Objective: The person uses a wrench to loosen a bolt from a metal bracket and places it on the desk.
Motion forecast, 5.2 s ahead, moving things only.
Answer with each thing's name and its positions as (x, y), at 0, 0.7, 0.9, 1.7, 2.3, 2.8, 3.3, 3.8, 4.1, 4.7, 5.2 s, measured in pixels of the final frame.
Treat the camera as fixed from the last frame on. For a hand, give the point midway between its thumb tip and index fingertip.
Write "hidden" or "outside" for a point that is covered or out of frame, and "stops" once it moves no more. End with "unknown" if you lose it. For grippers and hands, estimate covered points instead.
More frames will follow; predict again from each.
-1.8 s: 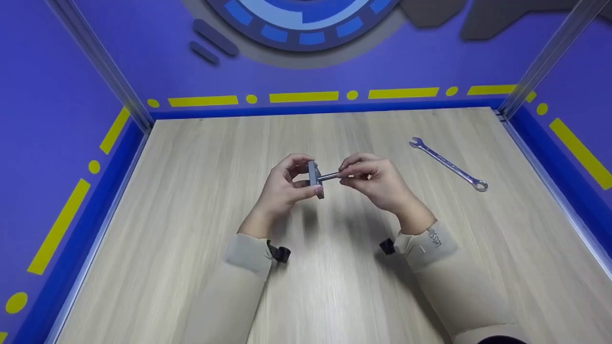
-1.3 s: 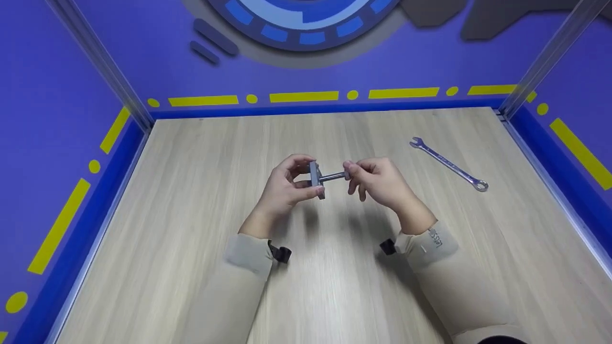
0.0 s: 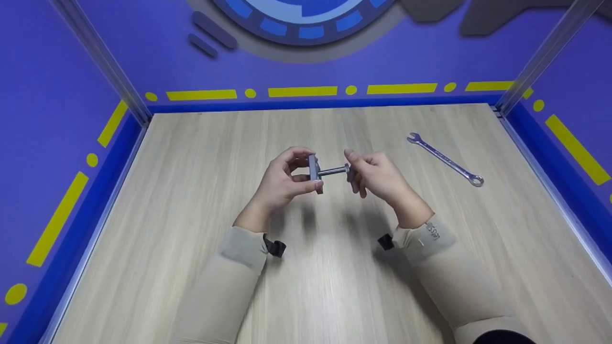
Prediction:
right hand: (349, 171) (341, 179) (344, 181) (344, 182) (338, 180) (346, 182) (340, 183) (339, 182) (348, 183) (342, 183) (340, 183)

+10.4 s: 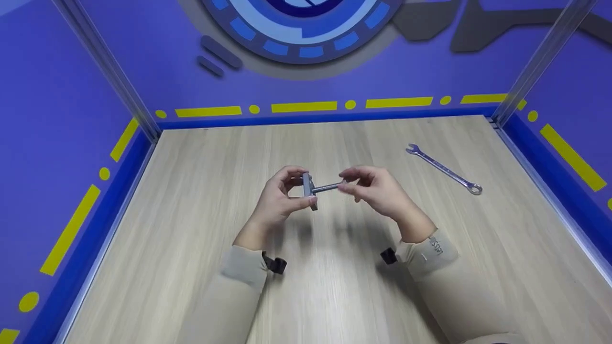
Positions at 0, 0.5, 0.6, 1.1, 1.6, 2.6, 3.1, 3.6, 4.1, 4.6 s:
gray metal bracket: (309, 189) (311, 191) (310, 191) (308, 192) (311, 194) (308, 194) (308, 193) (310, 191) (305, 177) (306, 176)
left hand: (316, 190) (319, 193) (318, 193) (315, 192) (317, 195) (314, 193) (315, 193) (316, 191) (313, 177) (313, 176)

